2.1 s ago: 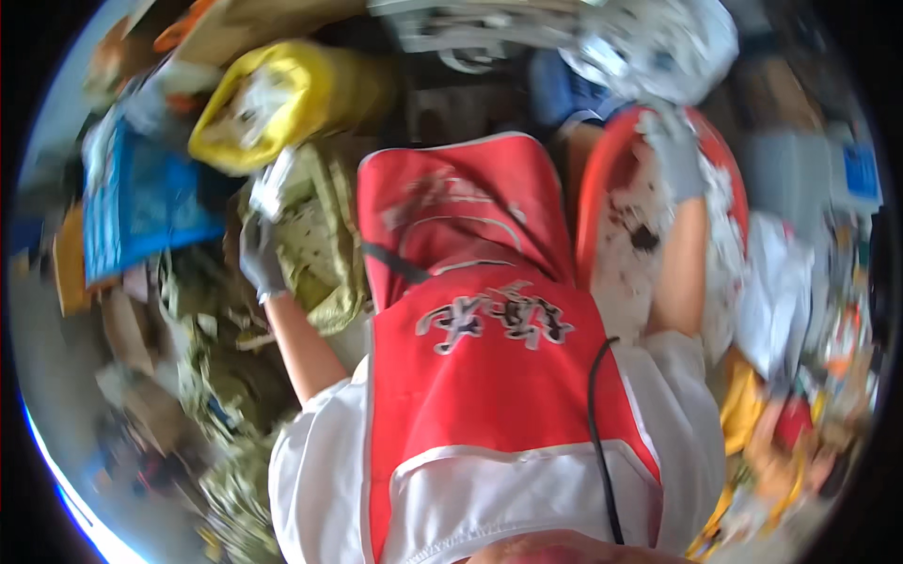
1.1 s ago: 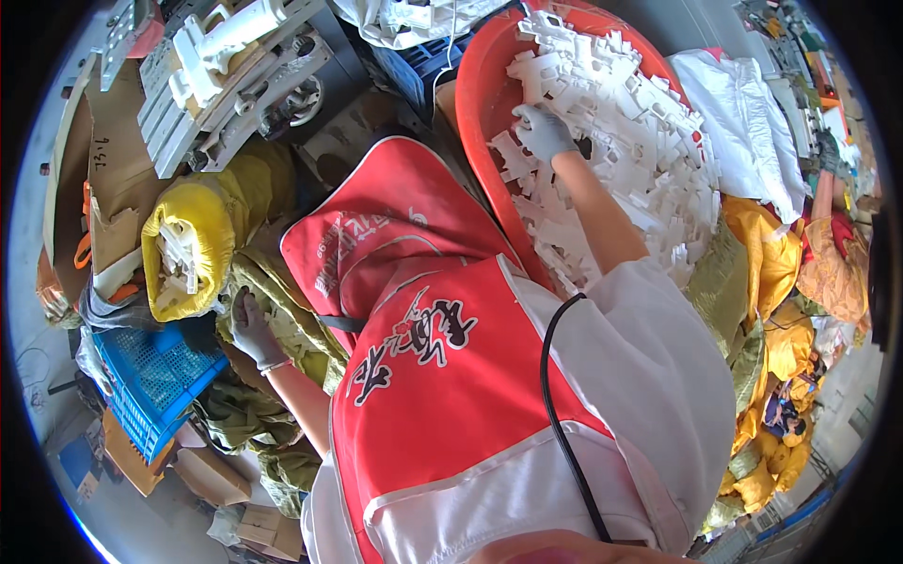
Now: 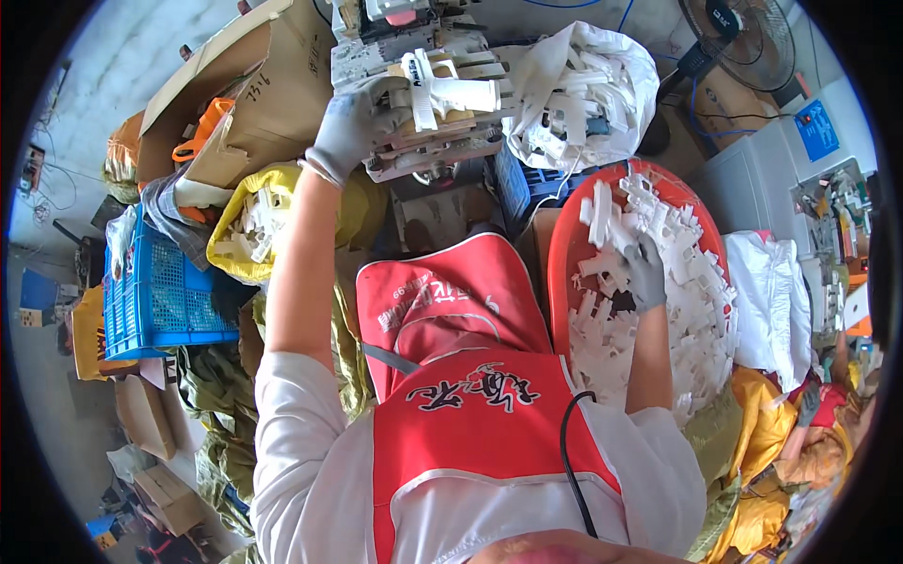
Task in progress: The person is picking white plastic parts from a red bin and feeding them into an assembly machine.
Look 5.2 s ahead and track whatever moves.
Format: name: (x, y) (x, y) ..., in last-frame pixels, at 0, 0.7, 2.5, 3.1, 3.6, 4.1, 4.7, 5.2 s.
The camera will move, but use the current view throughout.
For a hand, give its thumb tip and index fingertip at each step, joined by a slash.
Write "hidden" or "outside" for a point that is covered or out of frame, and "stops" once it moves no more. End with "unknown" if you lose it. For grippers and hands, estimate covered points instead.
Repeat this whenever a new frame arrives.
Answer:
white plastic toy gun shell: (440, 94) (302, 219) hidden hidden hidden hidden hidden hidden
white plastic toy gun shell: (604, 223) (442, 93) (444, 95) (400, 69) (285, 234) hidden hidden hidden
white plastic toy gun shell: hidden hidden (586, 254) (556, 110) (437, 97) (443, 92) stops
left hand: (393, 108)/(390, 85) (293, 256)/(287, 247) (343, 165)/(341, 146) (368, 106)/(358, 86) (281, 271)/(276, 264) (276, 309)/(269, 304) (311, 304)/(311, 297) (334, 232)/(333, 222)
right hand: (628, 254)/(630, 240) (484, 110)/(468, 85) (584, 276)/(598, 251) (574, 148)/(578, 114) (475, 117)/(451, 85) (602, 270)/(603, 261) (586, 256)/(598, 243) (604, 263)/(611, 243)

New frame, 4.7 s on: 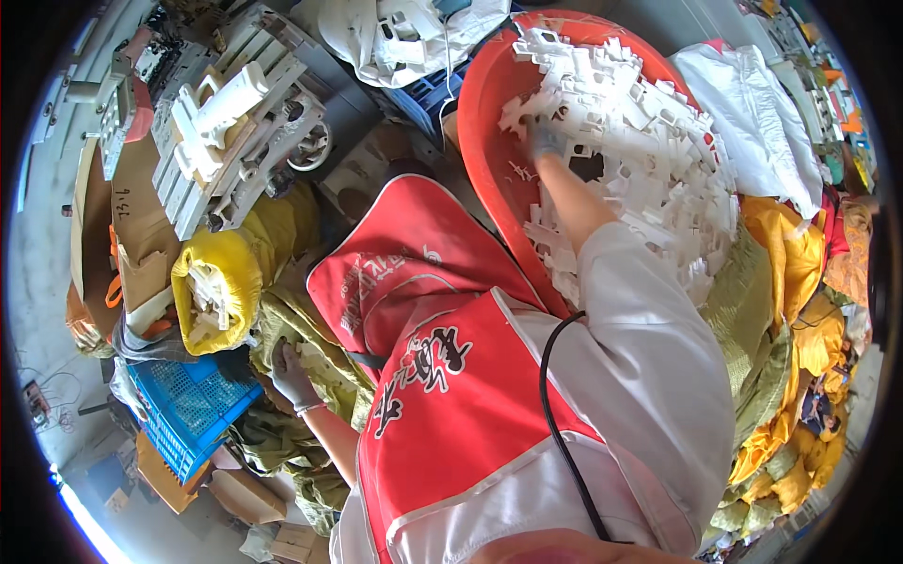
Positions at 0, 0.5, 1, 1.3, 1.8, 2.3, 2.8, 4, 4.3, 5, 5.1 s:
white plastic toy gun shell: (212, 120) (212, 120) (216, 120) (159, 185) (216, 316) hidden hidden hidden hidden hidden hidden
white plastic toy gun shell: (533, 113) (540, 123) (493, 75) (322, 35) (260, 82) (228, 90) hidden (230, 102) (212, 261) hidden hidden
white plastic toy gun shell: hidden hidden hidden hidden hidden hidden hidden (333, 32) (205, 120) (215, 119) (215, 119)
left hand: (284, 346)/(281, 339) (244, 293)/(239, 283) (195, 159)/(182, 141) (170, 231)/(155, 222) (237, 345)/(230, 341) (268, 374)/(263, 372) (268, 343)/(263, 337) (177, 190)/(159, 177) (207, 322)/(199, 316) (261, 377)/(255, 375) (261, 367)/(257, 363)
right hand: (521, 140)/(527, 119) (538, 144)/(534, 118) (507, 115)/(494, 79) (331, 75)/(298, 43) (257, 89)/(212, 103) (529, 136)/(528, 124) (515, 146)/(507, 125) (417, 35)/(404, 10) (259, 80)/(233, 73) (575, 174)/(576, 159) (567, 168)/(580, 154)

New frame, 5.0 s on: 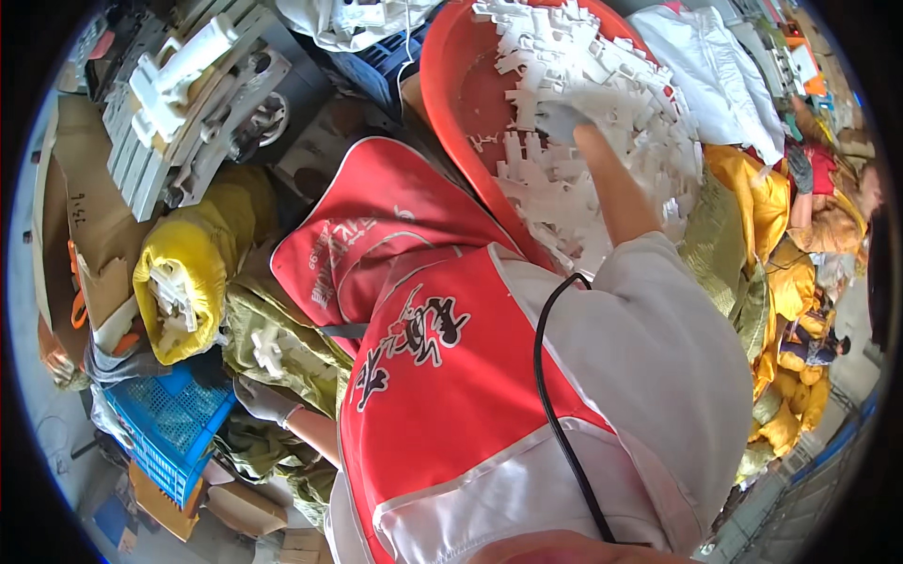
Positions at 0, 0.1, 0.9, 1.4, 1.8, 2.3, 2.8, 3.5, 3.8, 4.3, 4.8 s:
white plastic toy gun shell: (176, 78) (176, 78) (176, 78) (176, 78) (166, 80) (152, 280) hidden hidden hidden hidden hidden
white plastic toy gun shell: hidden hidden (492, 77) (454, 56) outside (178, 88) (170, 87) stops
left hand: (240, 377)/(234, 376) (239, 365)/(233, 362) (203, 301)/(195, 291) (154, 148)/(134, 133) (154, 132)/(138, 119) (174, 316)/(160, 312) (243, 373)/(235, 371) (257, 340)/(255, 333) (259, 321)/(256, 314) (251, 329)/(247, 320) (241, 315)/(235, 306)
right hand: (537, 129)/(536, 115) (527, 124)/(538, 110) (490, 98)/(495, 76) (477, 85)/(470, 53) (412, 10)/outside (220, 57)/(173, 66) (494, 106)/(491, 93) (546, 212)/(519, 172) (539, 208)/(516, 181) (499, 101)/(492, 90) (525, 124)/(523, 109)

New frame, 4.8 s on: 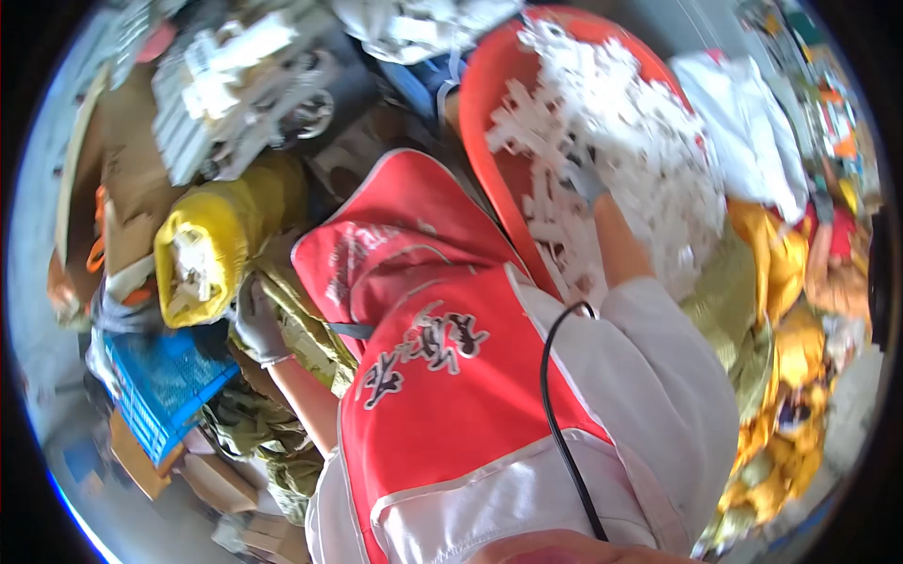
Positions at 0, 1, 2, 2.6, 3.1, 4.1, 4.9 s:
white plastic toy gun shell: (233, 59) (177, 57) hidden hidden hidden hidden hidden
white plastic toy gun shell: hidden outside (245, 55) (245, 55) (245, 55) (207, 278) hidden
white plastic toy gun shell: hidden hidden hidden hidden (545, 129) (244, 55) (244, 55)
left hand: (255, 285)/(252, 276) (159, 116)/(150, 106) (248, 338)/(243, 337) (237, 301)/(233, 293) (199, 109)/(190, 93) (224, 321)/(217, 315) (252, 314)/(250, 308)
right hand: (562, 161)/(563, 146) outside (564, 158)/(566, 155) (558, 166)/(552, 154) (570, 135)/(553, 133) (362, 26)/outside (511, 132)/(515, 126)

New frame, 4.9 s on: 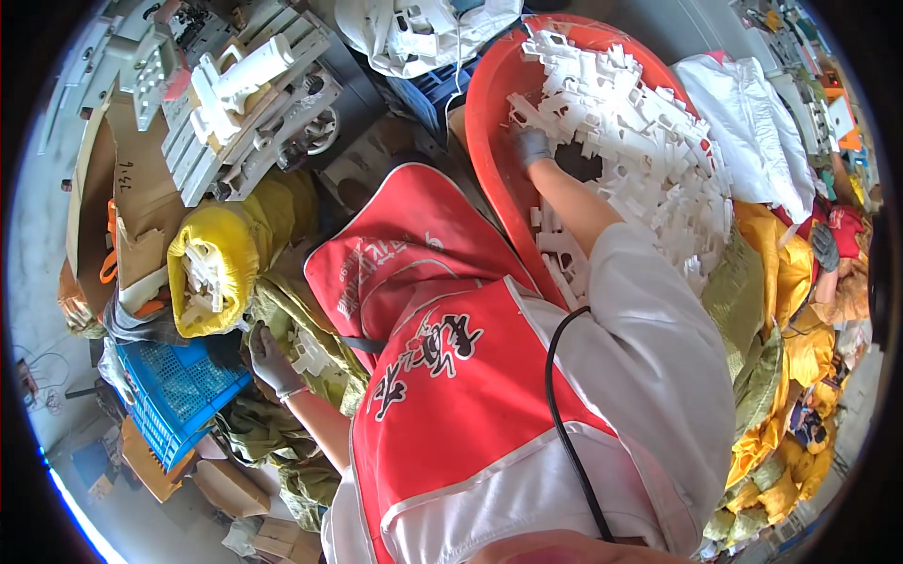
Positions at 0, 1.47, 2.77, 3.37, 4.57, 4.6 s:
white plastic toy gun shell: (236, 85) (240, 84) (210, 313) hidden hidden hidden
white plastic toy gun shell: hidden (541, 142) (287, 55) (229, 88) (270, 50) (260, 49)
white plastic toy gun shell: hidden hidden hidden (535, 130) (464, 27) (429, 19)
left hand: (263, 330)/(260, 324) (207, 133)/(192, 112) (237, 356)/(231, 349) (255, 345)/(250, 342) (197, 125)/(182, 109) (188, 126)/(173, 111)
right hand: (510, 139)/(514, 132) (543, 175)/(545, 144) (297, 64)/(264, 32) (540, 160)/(530, 145) (512, 67)/(507, 38) (495, 51)/(487, 20)

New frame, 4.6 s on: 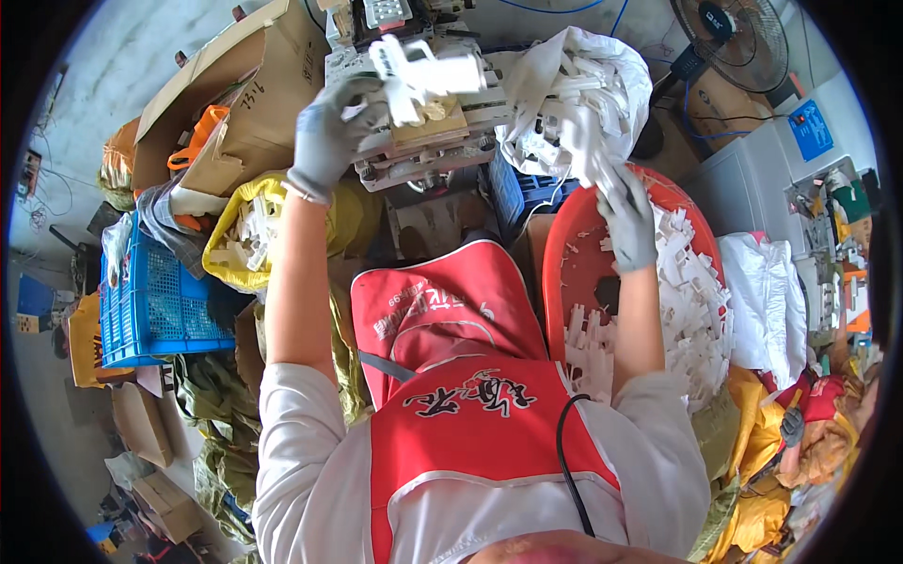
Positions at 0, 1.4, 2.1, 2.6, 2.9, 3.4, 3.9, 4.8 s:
white plastic toy gun shell: (583, 145) (434, 104) (434, 104) (434, 104) (434, 104) (434, 104) (434, 104) (321, 153)
white plastic toy gun shell: hidden (631, 199) (631, 199) (626, 202) (598, 235) (501, 271) (467, 284) (444, 97)
left hand: (381, 104)/(375, 82) (299, 322)/(298, 317) (328, 298)/(324, 293) (334, 295)/(332, 289) (422, 269)/(420, 250) (451, 280)/(456, 264) (420, 231)/(429, 217) (297, 190)/(288, 176)
right hand: (612, 189)/(614, 163) (659, 223)/(672, 214) (608, 259)/(612, 253) (626, 204)/(632, 189) (603, 259)/(602, 235) (538, 274)/(518, 233) (524, 300)/(504, 271) (491, 109)/(478, 92)

